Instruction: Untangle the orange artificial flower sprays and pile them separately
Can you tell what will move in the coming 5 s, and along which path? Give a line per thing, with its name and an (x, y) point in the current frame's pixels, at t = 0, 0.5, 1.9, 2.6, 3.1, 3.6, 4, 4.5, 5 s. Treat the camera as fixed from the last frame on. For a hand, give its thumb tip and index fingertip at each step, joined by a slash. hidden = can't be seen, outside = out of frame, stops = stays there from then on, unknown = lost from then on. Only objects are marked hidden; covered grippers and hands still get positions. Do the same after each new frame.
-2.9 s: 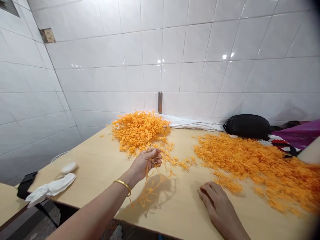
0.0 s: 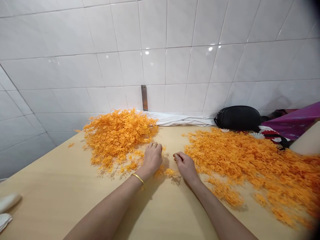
orange artificial flower spray: (165, 173) (165, 173) (157, 170) (157, 198) (165, 199) (162, 192) (160, 179) (156, 178) (153, 176)
left hand: (157, 151)/(161, 152) (179, 174)/(176, 170) (147, 145)/(148, 147) (156, 160)/(161, 159) (170, 164)/(172, 172) (159, 151)/(162, 155) (158, 154)/(157, 154) (153, 154)/(155, 154) (153, 153)/(153, 155)
right hand: (176, 156)/(173, 160) (181, 150)/(177, 155) (173, 162)/(172, 166) (178, 151)/(174, 157) (176, 153)/(174, 157) (176, 154)/(171, 158) (172, 155)/(168, 162) (163, 165)/(167, 171) (166, 167)/(167, 169)

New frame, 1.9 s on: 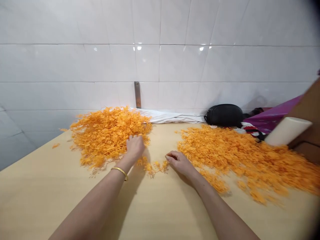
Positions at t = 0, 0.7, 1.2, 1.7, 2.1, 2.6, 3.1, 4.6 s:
orange artificial flower spray: (152, 167) (152, 192) (161, 193) (156, 187) (154, 175) (149, 174) (146, 172) (152, 178)
left hand: (141, 143)/(142, 145) (151, 156)/(155, 156) (165, 159)/(167, 167) (153, 148)/(156, 152) (152, 151)/(152, 151) (148, 151)/(149, 151) (148, 150)/(147, 152) (158, 155)/(158, 158)
right hand: (167, 158)/(166, 161) (172, 147)/(168, 153) (170, 149)/(169, 153) (170, 149)/(166, 154) (167, 151)/(163, 158) (158, 161)/(162, 166) (161, 162)/(162, 165) (168, 152)/(168, 148)

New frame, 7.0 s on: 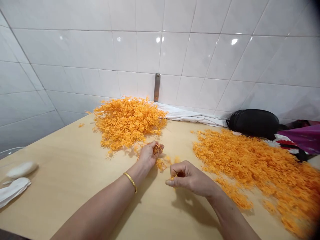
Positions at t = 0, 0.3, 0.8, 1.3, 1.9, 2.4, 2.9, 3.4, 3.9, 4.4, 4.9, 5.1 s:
orange artificial flower spray: (162, 161) (167, 163) (173, 171) (169, 165) (165, 168) (156, 165) (160, 183) (164, 187) (165, 184) (168, 184) stops
left hand: (160, 144)/(159, 145) (163, 143)/(164, 142) (171, 150)/(174, 149) (161, 144)/(163, 144) (157, 149)/(156, 159) (148, 149)/(147, 149) (162, 150)/(162, 149) (164, 149)/(165, 149) (164, 148)/(165, 148) (162, 146)/(163, 148) (173, 163)/(171, 155) (171, 160)/(168, 152)
right hand: (169, 178)/(179, 181) (176, 159)/(172, 157) (169, 158)/(169, 163) (190, 150)/(185, 150) (183, 151)/(185, 158) (165, 169)/(168, 175) (194, 146)/(191, 150) (169, 158)/(172, 162) (174, 155)/(173, 159) (177, 153)/(176, 155) (179, 151)/(178, 155) (177, 153)/(177, 154)

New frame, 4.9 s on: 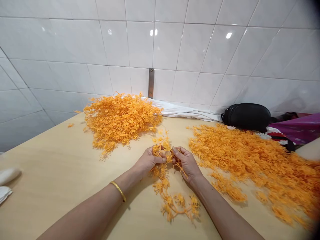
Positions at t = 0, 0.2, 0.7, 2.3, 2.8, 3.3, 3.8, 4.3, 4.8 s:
orange artificial flower spray: (163, 184) (162, 183) (150, 177) hidden (158, 187) (151, 181) (155, 177) (165, 184) (165, 185)
right hand: (174, 149)/(173, 152) (171, 151)/(172, 152) (177, 145)/(179, 151) (182, 148)/(179, 151) (167, 160)/(164, 158) (169, 150)/(171, 158) (191, 142)/(192, 143) (174, 148)/(172, 146) (171, 152)/(173, 156)

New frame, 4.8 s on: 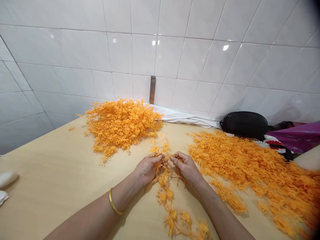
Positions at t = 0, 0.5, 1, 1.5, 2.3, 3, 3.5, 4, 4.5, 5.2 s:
orange artificial flower spray: (166, 192) (161, 193) (162, 198) (160, 195) (158, 197) (167, 195) (164, 199) (163, 199) (163, 202) (162, 202)
left hand: (164, 158)/(165, 157) (166, 160)/(167, 159) (166, 159)/(165, 161) (163, 155)/(167, 161) (164, 156)/(167, 163) (164, 154)/(167, 156) (165, 157)/(163, 160) (164, 155)/(163, 156) (168, 156)/(166, 161) (170, 159)/(167, 165)
right hand: (171, 158)/(173, 163) (171, 157)/(171, 161) (195, 146)/(198, 154) (178, 154)/(177, 149) (199, 147)/(201, 150) (177, 153)/(178, 153) (173, 158)/(171, 159) (167, 159)/(168, 162) (173, 152)/(175, 162) (179, 149)/(183, 160)

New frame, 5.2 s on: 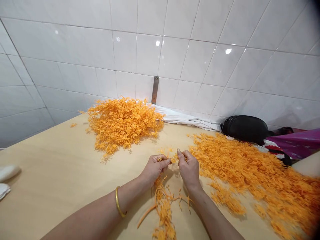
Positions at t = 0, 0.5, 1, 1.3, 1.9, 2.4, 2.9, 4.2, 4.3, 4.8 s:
orange artificial flower spray: (162, 201) (162, 203) (161, 203) (160, 204) (160, 205) (158, 208) (155, 204) (170, 181) (177, 188) (172, 190)
left hand: (171, 159)/(168, 165) (169, 160)/(167, 165) (172, 163)/(170, 167) (170, 159)/(172, 164) (174, 163)/(175, 168) (176, 169)/(176, 174) (176, 167)/(175, 174) (162, 148)/(172, 155) (173, 155)/(180, 162) (176, 161)/(179, 161)
right hand: (180, 150)/(184, 161) (176, 155)/(174, 157) (196, 146)/(199, 153) (192, 151)/(193, 149) (177, 155)/(179, 162) (185, 152)/(186, 150) (174, 155)/(177, 162) (191, 148)/(191, 151) (196, 149)/(196, 153) (192, 151)/(194, 155)

